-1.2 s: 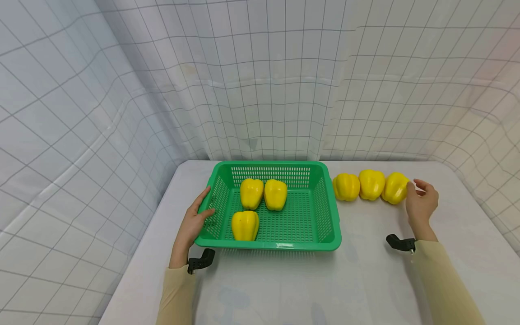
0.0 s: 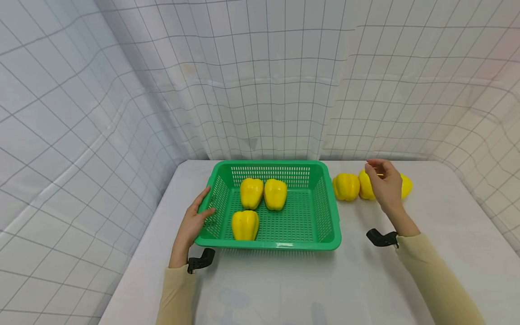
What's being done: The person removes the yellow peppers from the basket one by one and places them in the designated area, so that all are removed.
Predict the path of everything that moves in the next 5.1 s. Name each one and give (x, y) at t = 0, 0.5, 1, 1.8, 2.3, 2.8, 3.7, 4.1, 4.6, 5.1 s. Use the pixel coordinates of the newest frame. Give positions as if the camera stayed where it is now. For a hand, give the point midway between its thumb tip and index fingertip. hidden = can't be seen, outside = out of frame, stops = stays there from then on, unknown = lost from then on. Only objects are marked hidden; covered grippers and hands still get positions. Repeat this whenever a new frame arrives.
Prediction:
right hand: (359, 163) (329, 166) (303, 171) (276, 183) (270, 184) (268, 186) stops

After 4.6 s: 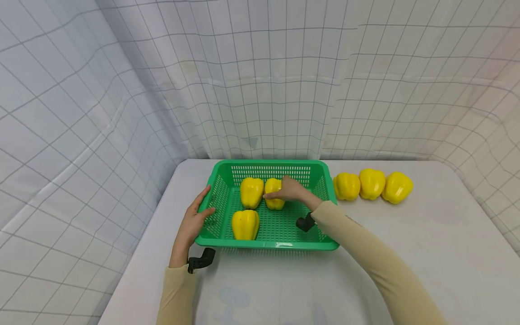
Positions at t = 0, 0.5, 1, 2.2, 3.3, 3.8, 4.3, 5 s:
yellow bell pepper: (275, 194) (276, 195) (279, 196) (281, 182) (300, 177) (315, 175) (330, 176) (354, 181)
right hand: (266, 188) (266, 188) (269, 190) (273, 176) (292, 173) (307, 170) (323, 169) (346, 174)

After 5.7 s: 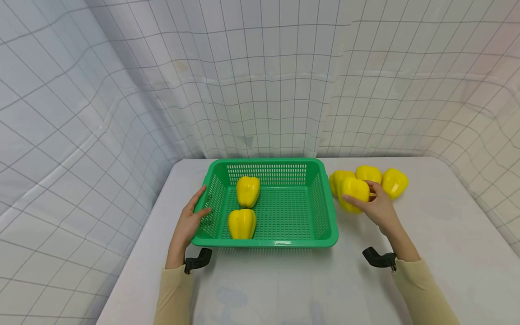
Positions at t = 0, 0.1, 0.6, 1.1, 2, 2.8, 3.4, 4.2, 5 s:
yellow bell pepper: (353, 194) (353, 197) (353, 206) (351, 209) stops
right hand: (347, 188) (346, 190) (345, 200) (343, 203) (342, 205) (342, 204) (344, 203) (353, 193) (331, 183)

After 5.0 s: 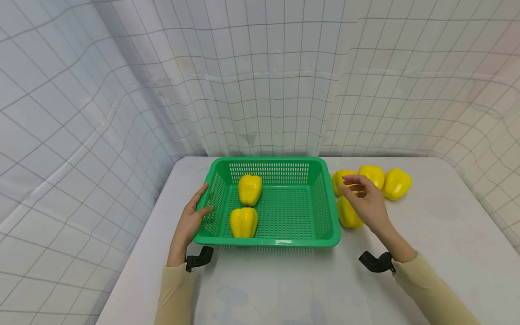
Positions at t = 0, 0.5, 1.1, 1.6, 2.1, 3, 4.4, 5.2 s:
right hand: (334, 183) (308, 183) (277, 195) (259, 202) (246, 206) (237, 211) stops

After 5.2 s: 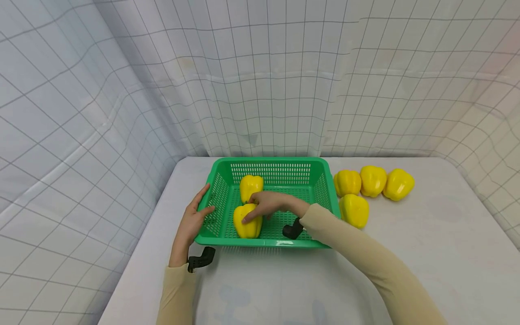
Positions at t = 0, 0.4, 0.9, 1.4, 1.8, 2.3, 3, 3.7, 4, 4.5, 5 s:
yellow bell pepper: (248, 220) (248, 218) (250, 211) (256, 201) (266, 193) (286, 185) (324, 181) (365, 184) (376, 187) (384, 194) (386, 198)
right hand: (238, 212) (238, 208) (240, 202) (247, 193) (258, 184) (281, 175) (317, 168) (359, 172) (369, 176) (380, 181) (385, 187)

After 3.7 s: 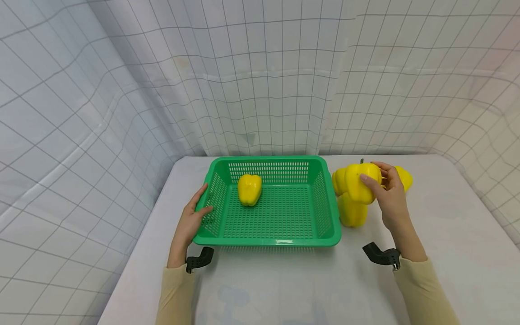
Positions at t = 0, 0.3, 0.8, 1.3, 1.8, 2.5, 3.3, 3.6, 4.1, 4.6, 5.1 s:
yellow bell pepper: (363, 182) (374, 185) (383, 192) (385, 196) (385, 201) (383, 204) (380, 206) stops
right hand: (357, 170) (367, 174) (378, 179) (384, 185) (385, 190) (382, 194) (381, 197) stops

